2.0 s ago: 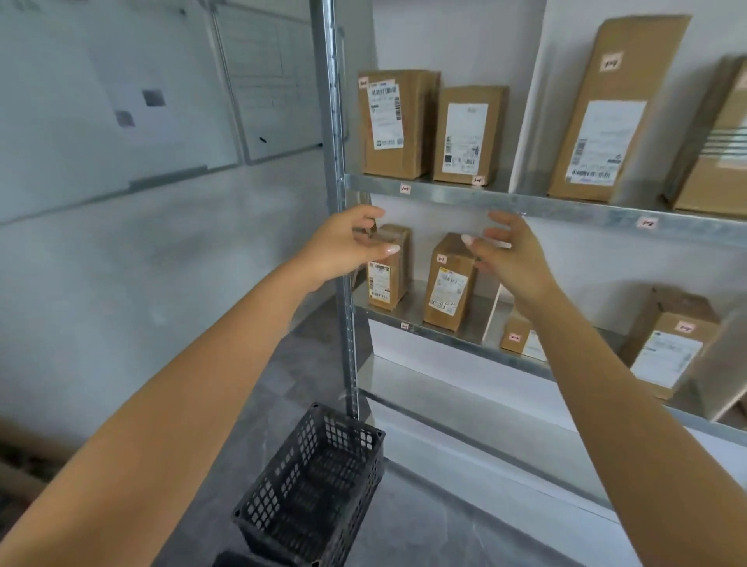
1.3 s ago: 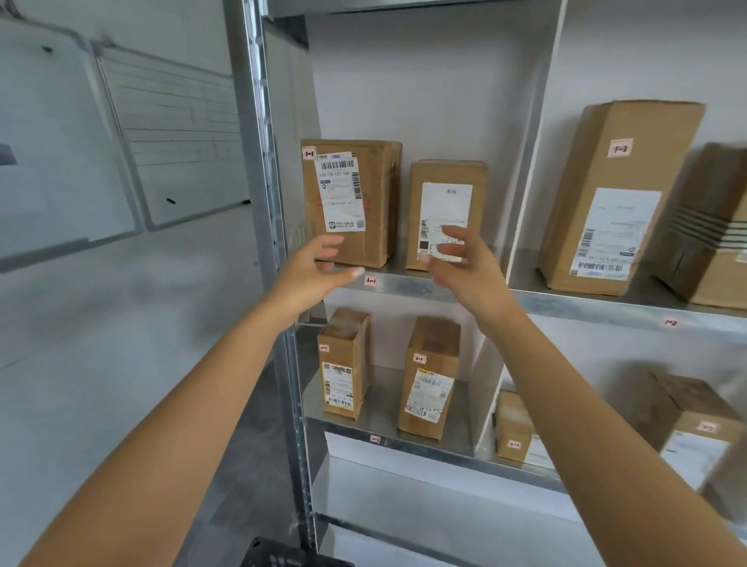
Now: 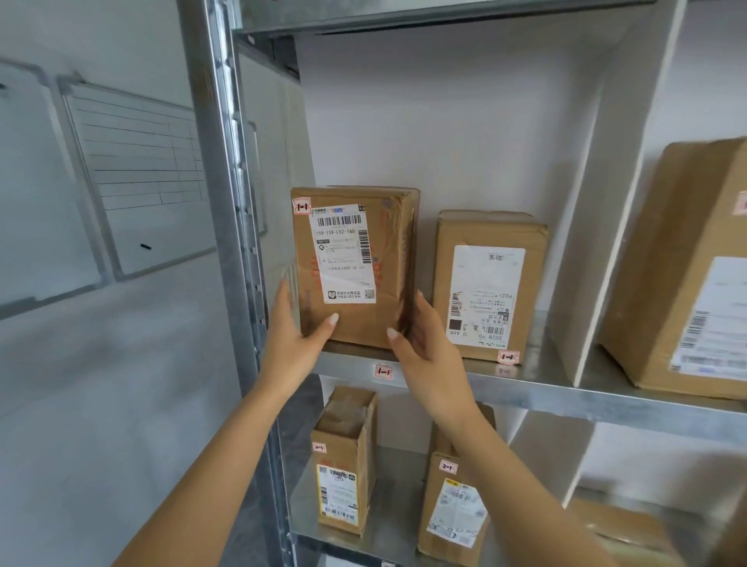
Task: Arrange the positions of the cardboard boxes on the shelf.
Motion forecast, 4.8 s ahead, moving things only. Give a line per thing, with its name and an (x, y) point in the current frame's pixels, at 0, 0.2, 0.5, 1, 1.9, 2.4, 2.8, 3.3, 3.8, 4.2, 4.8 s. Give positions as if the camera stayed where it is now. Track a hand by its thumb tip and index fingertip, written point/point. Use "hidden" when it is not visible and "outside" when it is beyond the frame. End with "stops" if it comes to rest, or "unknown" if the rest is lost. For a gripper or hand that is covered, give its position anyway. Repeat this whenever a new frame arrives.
tall brown box, tagged 1-2: (689, 269) (689, 269) (689, 269) (689, 269) (715, 269) (736, 272) stops
left hand: (339, 314)/(299, 273) (367, 322)/(344, 295) (442, 309)/(438, 283) (462, 318)/(443, 307) (746, 338)/(723, 320) outside outside outside outside outside outside
right hand: (390, 330)/(414, 291) (471, 340)/(480, 313) (526, 323)/(547, 293) (556, 344)/(550, 315) outside outside outside outside outside outside outside

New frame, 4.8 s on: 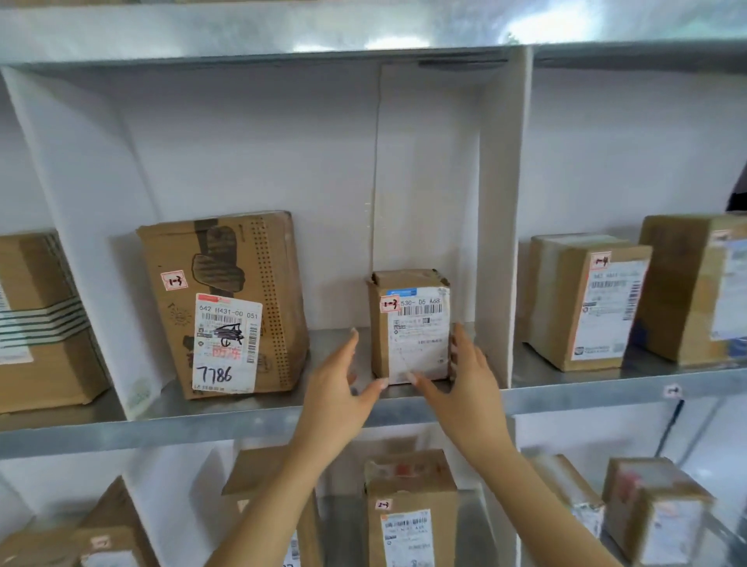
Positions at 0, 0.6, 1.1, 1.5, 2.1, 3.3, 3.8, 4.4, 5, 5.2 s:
small box with blue-topped white label, tagged 1-3: (411, 327) (393, 323) (393, 323) (393, 323) (393, 323) (393, 323) (393, 323) hidden hidden hidden
narrow box with orange-edged label, tagged 1-4: (584, 302) (584, 302) (584, 302) (579, 301) (631, 297) (631, 297) hidden hidden hidden hidden
left hand: (388, 381)/(358, 323) (402, 384)/(359, 330) (622, 385)/(605, 331) (584, 366)/(557, 306) (729, 354)/(696, 301) (630, 405)/(580, 353) outside outside outside outside
right hand: (411, 374)/(448, 318) (427, 370)/(462, 307) (624, 358)/(664, 303) (604, 364)/(605, 300) outside (666, 388)/(680, 329) outside/(150, 539) outside outside outside

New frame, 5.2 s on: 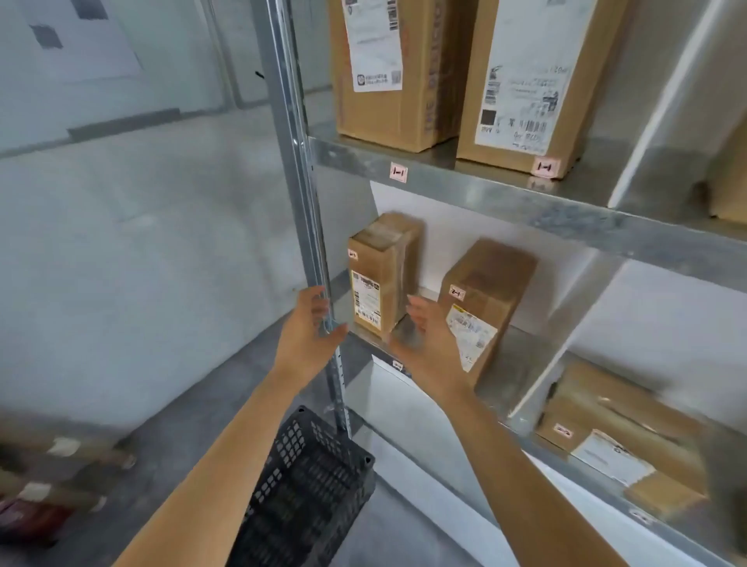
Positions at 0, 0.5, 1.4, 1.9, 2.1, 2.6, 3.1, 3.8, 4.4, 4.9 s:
left hand: (349, 326)/(325, 292) (376, 319)/(363, 288) (410, 330)/(404, 307) (449, 351)/(449, 317) (448, 350)/(449, 312) (459, 389)/(455, 350) (598, 466)/(570, 400) (680, 499)/(664, 423) outside outside
right hand: (382, 340)/(403, 309) (368, 322)/(399, 307) (439, 362)/(456, 372) (454, 351)/(491, 347) (456, 346)/(494, 342) (492, 426)/(536, 418) (652, 498)/(725, 489) outside outside outside

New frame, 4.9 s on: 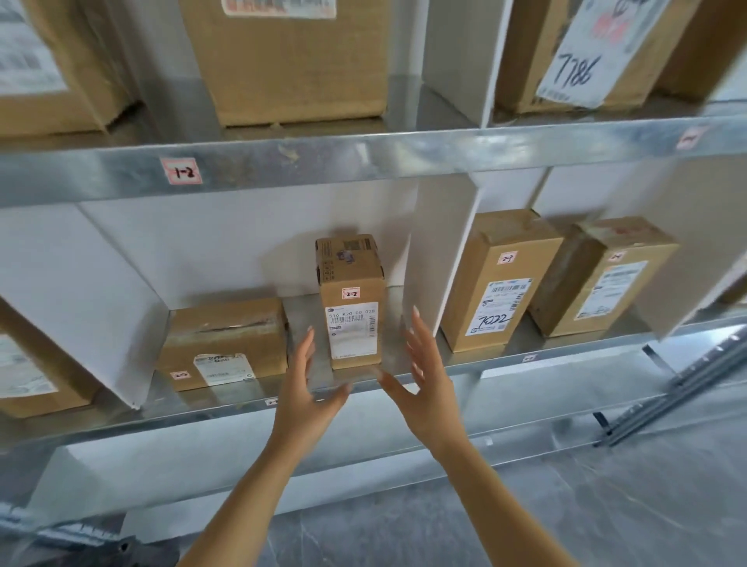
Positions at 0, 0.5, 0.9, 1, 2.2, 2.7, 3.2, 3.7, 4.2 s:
upright brown box marked 7022: (500, 282) (500, 282) (479, 280) (476, 277) (427, 290) stops
tiny box with clear tape over its label: hidden (712, 271) (712, 271) (712, 271) (712, 271) (712, 271) (712, 271) (722, 262) outside
left hand: (356, 382)/(314, 326) (512, 363)/(483, 307) (514, 323)/(463, 282) (523, 319)/(466, 284) (629, 293)/(578, 260) (641, 316)/(566, 277) outside outside/(694, 259) outside/(715, 252)
right hand: (377, 373)/(412, 314) (526, 340)/(553, 300) (505, 316)/(519, 281) (497, 316)/(510, 281) (622, 298)/(638, 264) (671, 310)/(684, 275) outside (741, 289)/(739, 256) outside

